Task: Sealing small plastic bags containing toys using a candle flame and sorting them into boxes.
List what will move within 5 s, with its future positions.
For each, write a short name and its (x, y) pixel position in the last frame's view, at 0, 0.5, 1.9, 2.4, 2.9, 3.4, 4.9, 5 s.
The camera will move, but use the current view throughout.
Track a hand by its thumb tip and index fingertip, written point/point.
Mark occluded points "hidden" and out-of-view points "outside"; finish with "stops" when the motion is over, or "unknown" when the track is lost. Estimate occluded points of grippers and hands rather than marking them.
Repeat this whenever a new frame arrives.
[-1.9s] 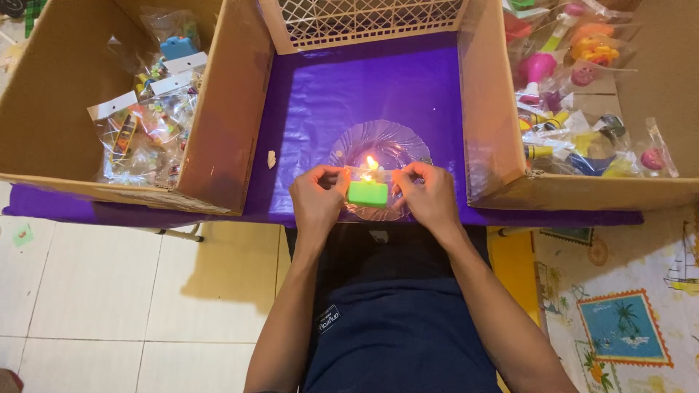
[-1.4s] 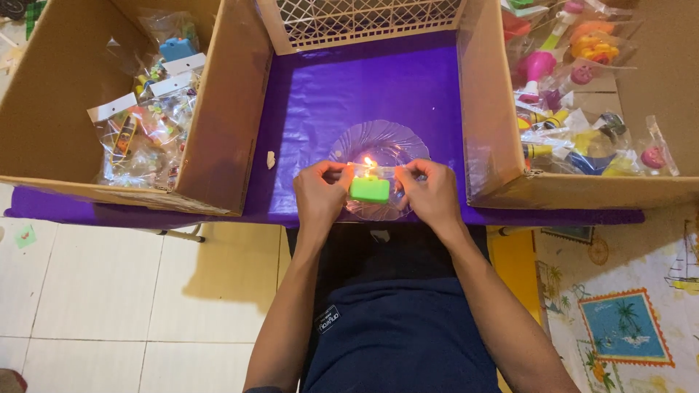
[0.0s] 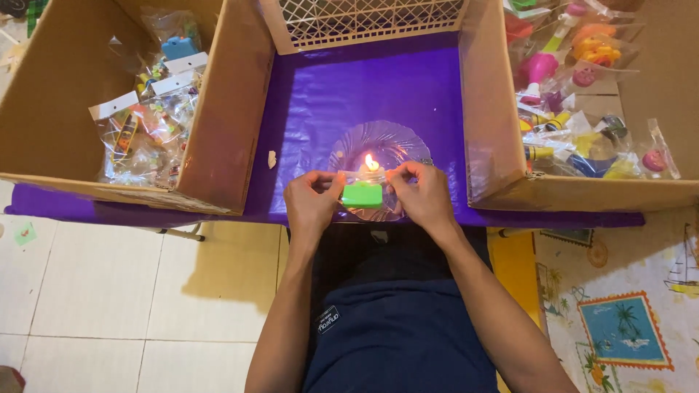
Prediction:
bagged green toy camera: (362, 193) (366, 189) (397, 233) (395, 234) (396, 233) (393, 236) (387, 196) (389, 200)
left hand: (342, 179)/(339, 179) (344, 172)/(343, 172) (397, 211)/(397, 209) (404, 219)/(400, 213) (394, 212)/(392, 211) (390, 208)/(389, 209) (370, 174)/(366, 173) (375, 178)/(371, 179)
right hand: (390, 177)/(391, 190) (392, 170)/(393, 184) (424, 205)/(413, 205) (405, 213)/(405, 210) (409, 215)/(406, 212) (399, 215)/(400, 210) (402, 176)/(398, 179) (405, 181)/(402, 186)

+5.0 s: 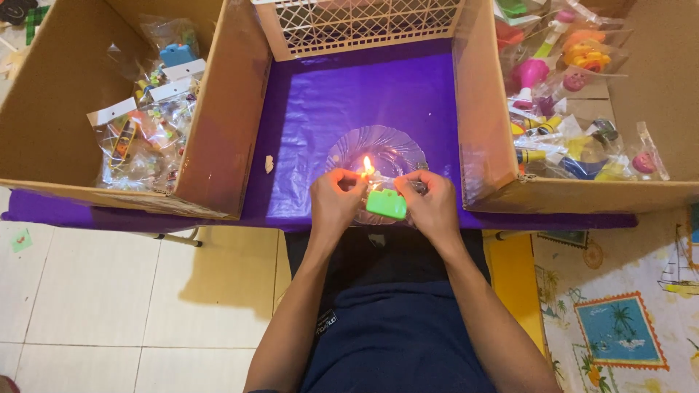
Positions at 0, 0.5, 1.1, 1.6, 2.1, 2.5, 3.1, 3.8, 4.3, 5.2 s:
bagged green toy camera: (386, 203) (386, 231) (396, 229) (584, 139) (596, 138) (566, 140) stops
bagged yellow-edged toy skateboard with white header: hidden hidden hidden hidden hidden hidden hidden (167, 56) (182, 69) (206, 88)
left hand: (371, 181)/(368, 182) (373, 199)/(371, 195) (385, 203)/(389, 197) (615, 120)/(624, 108) (570, 122)/(587, 114) (538, 135)/(571, 117) (456, 99)/(452, 79) (180, 93)/(177, 95) (212, 112)/(208, 120) (219, 89)/(208, 105)
right hand: (401, 184)/(398, 189) (390, 206)/(390, 205) (425, 214)/(422, 207) (628, 128)/(637, 126) (619, 134)/(639, 105) (595, 145)/(608, 110) (462, 97)/(462, 43) (200, 83)/(184, 65) (205, 72)/(177, 83) (196, 74)/(199, 79)

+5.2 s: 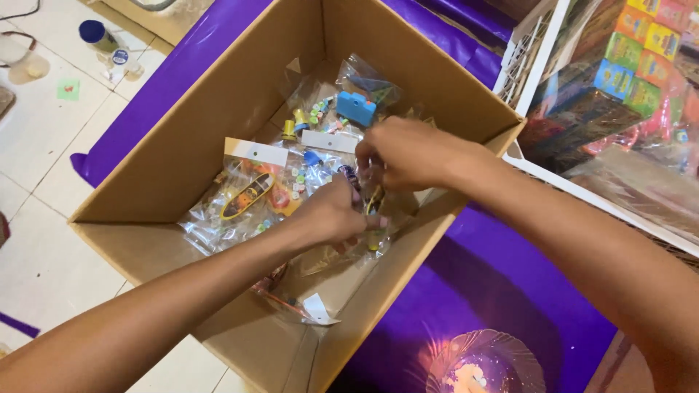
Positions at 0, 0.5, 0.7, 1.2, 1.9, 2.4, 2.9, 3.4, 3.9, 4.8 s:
bagged yellow-edged toy skateboard with white header: (374, 202) (358, 234) (349, 262) outside outside outside outside outside outside outside
left hand: (389, 223)/(360, 207) (327, 257)/(326, 251) (328, 277)/(332, 260) outside outside outside outside outside outside outside
right hand: (372, 177)/(370, 177) (394, 240)/(382, 203) (353, 277)/(351, 261) outside outside outside outside outside outside outside

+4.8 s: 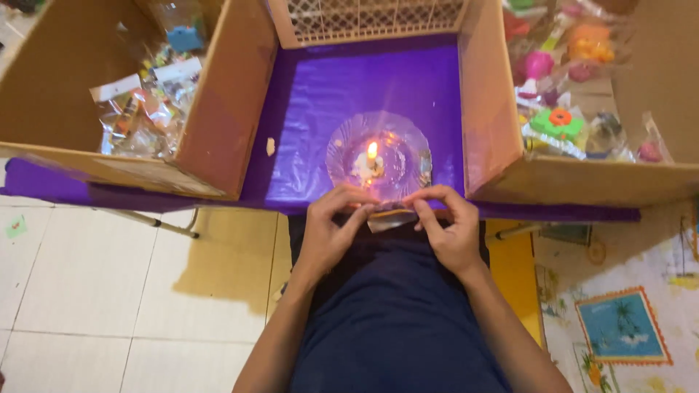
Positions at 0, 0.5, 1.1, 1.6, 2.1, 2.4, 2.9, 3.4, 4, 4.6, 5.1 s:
bagged yellow-edged toy skateboard with white header: (391, 215) (393, 218) (394, 223) (396, 226) (394, 231) (401, 232) (396, 225) (393, 223) (383, 220) (389, 222) (402, 225)
left hand: (377, 206)/(379, 200) (375, 205)/(378, 194) (376, 212)/(378, 204) (372, 215)/(372, 209) (372, 214)/(379, 207) (392, 228)/(402, 222) (378, 216)/(383, 206) (386, 220)/(392, 213) (389, 221)/(390, 211) (383, 213)/(381, 221) (383, 221)/(381, 225)
right hand: (415, 198)/(409, 197) (420, 203)/(415, 212) (428, 203)/(421, 203) (428, 208)/(429, 204) (427, 211)/(429, 195) (418, 215)/(421, 199) (420, 212)/(420, 204) (399, 222)/(401, 193) (393, 215)/(393, 216) (399, 219)/(409, 223) (418, 218)/(425, 226)

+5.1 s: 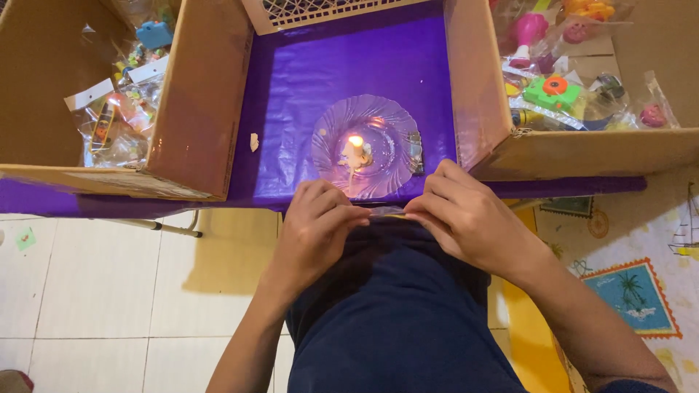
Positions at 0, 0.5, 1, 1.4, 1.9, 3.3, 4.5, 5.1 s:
left hand: (369, 212)/(367, 216) (358, 220)/(356, 189) (360, 221)/(361, 214) (371, 234)/(369, 217) (364, 228)/(371, 219) (381, 234)/(376, 214) (367, 225)/(365, 232) (368, 239)/(371, 235)
right hand: (404, 207)/(413, 214) (412, 211)/(407, 207) (412, 209)/(401, 213) (404, 221)/(402, 211) (404, 223)/(403, 211) (383, 222)/(389, 227) (405, 230)/(412, 232) (409, 229)/(410, 228)

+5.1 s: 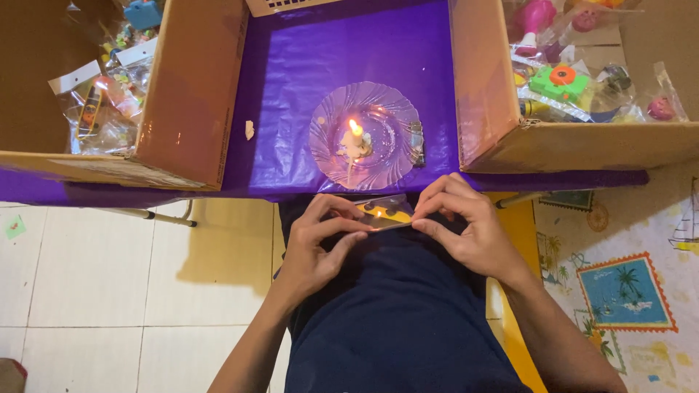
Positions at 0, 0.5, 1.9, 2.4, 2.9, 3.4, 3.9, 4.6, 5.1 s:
bagged yellow-edged toy skateboard with white header: (384, 213) (382, 216) (398, 218) (392, 228) (385, 223) (388, 213) (376, 209) (358, 182) (358, 181)
left hand: (368, 232)/(371, 228) (361, 219)/(364, 215) (375, 222)/(375, 217) (378, 225)/(376, 221) (370, 222)/(372, 221) (371, 201)/(371, 198) (361, 178)/(359, 171) (335, 159)/(332, 147) (339, 159)/(332, 155)
right hand: (410, 222)/(411, 221) (410, 209)/(403, 212) (392, 234)/(394, 206) (382, 226)/(388, 228) (400, 227)/(406, 225) (408, 200)/(410, 197) (396, 167)/(395, 173) (381, 146)/(381, 151) (378, 143)/(382, 148)

